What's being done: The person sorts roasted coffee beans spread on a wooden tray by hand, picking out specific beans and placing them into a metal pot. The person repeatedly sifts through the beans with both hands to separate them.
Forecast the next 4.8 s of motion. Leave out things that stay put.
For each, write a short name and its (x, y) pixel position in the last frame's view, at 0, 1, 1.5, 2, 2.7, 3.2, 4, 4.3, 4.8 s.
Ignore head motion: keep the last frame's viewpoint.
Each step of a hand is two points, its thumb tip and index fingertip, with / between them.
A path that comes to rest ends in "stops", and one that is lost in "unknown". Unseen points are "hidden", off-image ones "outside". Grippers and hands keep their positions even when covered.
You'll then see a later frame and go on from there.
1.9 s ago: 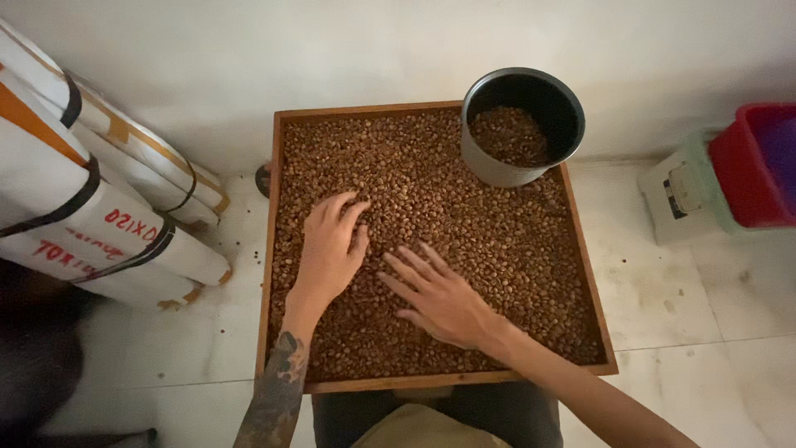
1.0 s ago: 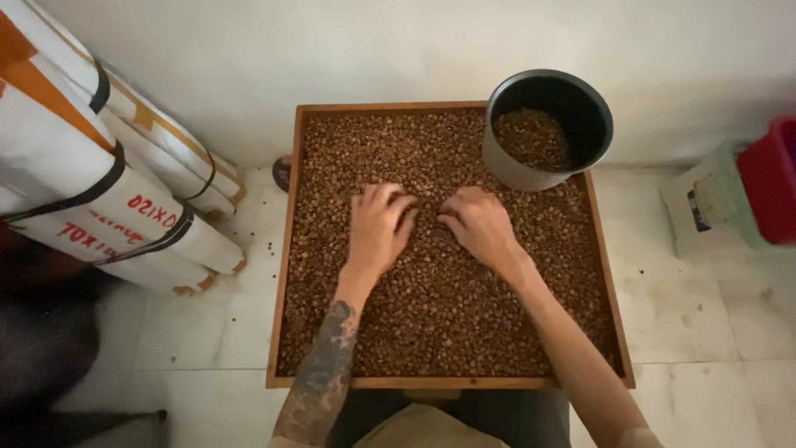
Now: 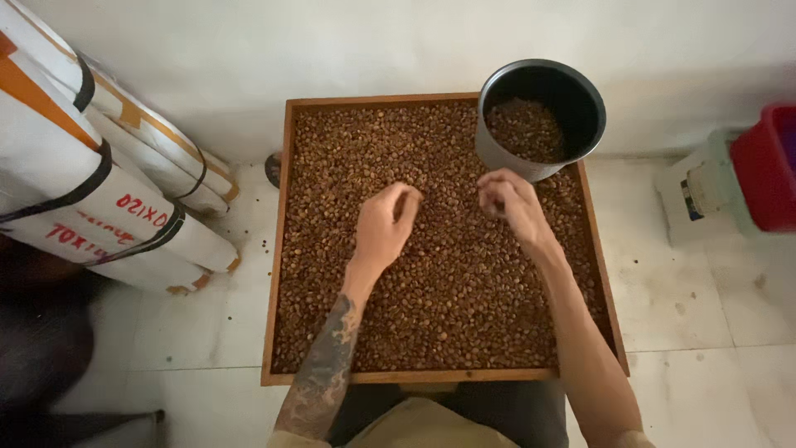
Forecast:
small bunch of roasted coffee beans: (490, 203) (466, 206) (436, 234) (478, 204) (475, 219) (494, 208) (496, 190) (480, 193) (494, 192)
left hand: (415, 191)/(424, 199) (438, 236)/(438, 221) (423, 224)/(425, 212) (437, 249)/(432, 240) (445, 222)/(444, 233) (470, 244)/(469, 235) (418, 201)/(422, 225) (414, 198)/(416, 227) (412, 201)/(417, 229)
right hand: (492, 183)/(478, 185) (464, 191)/(460, 210) (445, 246)/(434, 231) (481, 199)/(465, 200) (468, 221)/(462, 219) (489, 205)/(485, 216) (492, 190)/(487, 186) (478, 196)/(478, 188) (492, 193)/(492, 190)

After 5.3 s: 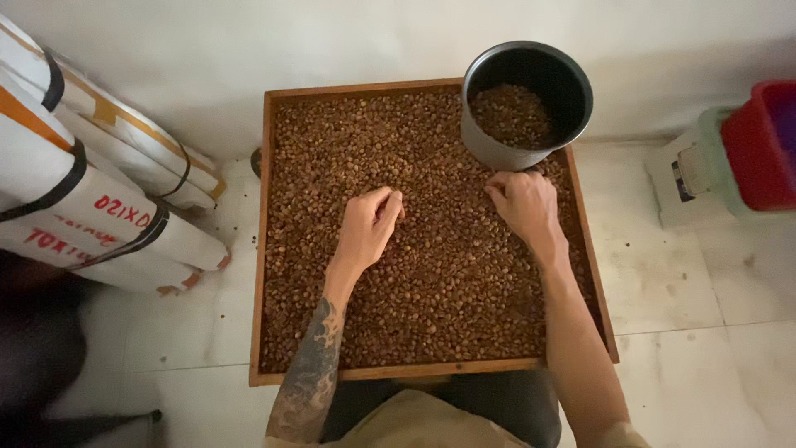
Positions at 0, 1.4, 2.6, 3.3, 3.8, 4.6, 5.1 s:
small bunch of roasted coffee beans: hidden hidden hidden hidden (440, 189) (434, 178) (412, 212)
left hand: (397, 193)/(401, 220) (436, 178)/(413, 138) (362, 163)/(356, 139) (335, 184)/(330, 186) (330, 179)/(341, 211) (360, 182)/(354, 181) (398, 203)/(394, 199)
right hand: (491, 189)/(493, 187) (538, 124)/(516, 111) (341, 321)/(327, 288) (414, 200)/(415, 184) (452, 174)/(436, 173) (436, 158)/(424, 173) (412, 214)/(416, 208)

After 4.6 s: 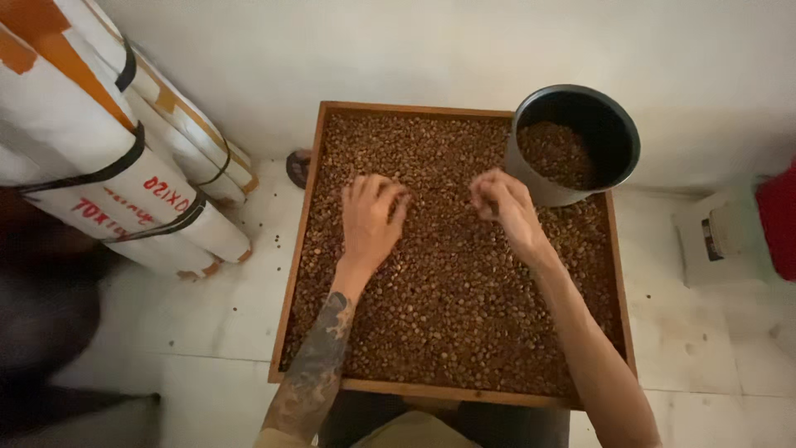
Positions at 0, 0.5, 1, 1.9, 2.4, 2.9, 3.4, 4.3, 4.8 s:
small bunch of roasted coffee beans: (480, 203) (452, 232) (464, 244) (457, 228) (475, 227) (581, 153) hidden hidden hidden
left hand: (407, 197)/(402, 196) (439, 222)/(435, 217) (421, 213)/(427, 209) (417, 203)/(429, 228) (445, 208)/(443, 232) (406, 191)/(421, 193) (387, 184)/(405, 184) (394, 201)/(392, 191) (398, 194)/(396, 193)
right hand: (484, 183)/(470, 197) (453, 234)/(455, 229) (458, 248)/(454, 242) (452, 228)/(454, 224) (477, 203)/(460, 220) (609, 125)/(572, 132) (485, 249)/(501, 214) (455, 231)/(450, 211) (470, 202)/(470, 198)

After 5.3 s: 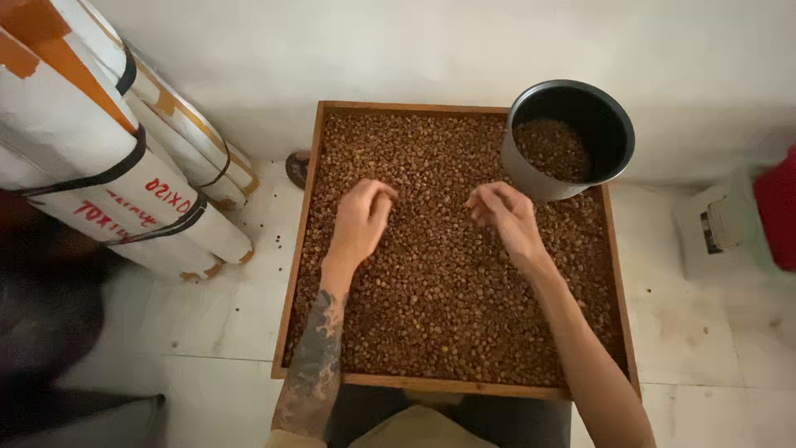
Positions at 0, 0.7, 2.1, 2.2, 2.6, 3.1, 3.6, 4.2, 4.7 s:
small bunch of roasted coffee beans: (479, 209) (448, 195) (415, 183) (407, 186) (429, 172) (408, 167) (483, 157) hidden hidden
left hand: (386, 192)/(397, 192) (378, 192)/(390, 206) (373, 180)/(379, 200) (373, 181)/(379, 202) (372, 179)/(378, 196) (372, 181)/(376, 195) (401, 191)/(407, 179) (371, 178)/(390, 172) (352, 170)/(373, 166)
right hand: (483, 187)/(469, 196) (445, 194)/(444, 187) (410, 184)/(408, 177) (404, 188)/(403, 177) (428, 163)/(421, 164) (403, 163)/(399, 164) (506, 131)/(489, 141) (431, 162)/(436, 138) (393, 278)/(393, 260)

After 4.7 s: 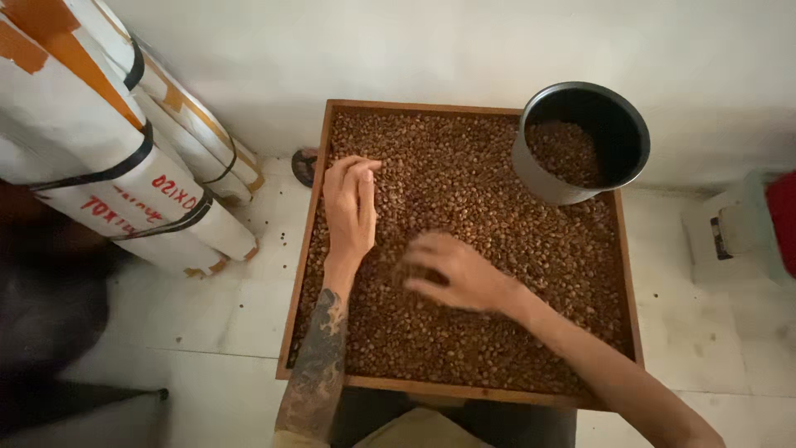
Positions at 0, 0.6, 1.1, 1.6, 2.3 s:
left hand: (363, 174)/(383, 170) (383, 177)/(396, 180) (385, 180)/(391, 178) (410, 195)/(410, 190) (411, 201)/(411, 193)
right hand: (402, 284)/(402, 264) (451, 224)/(447, 219) (460, 154)/(462, 153) (472, 230)/(466, 227) (460, 164)/(465, 165)

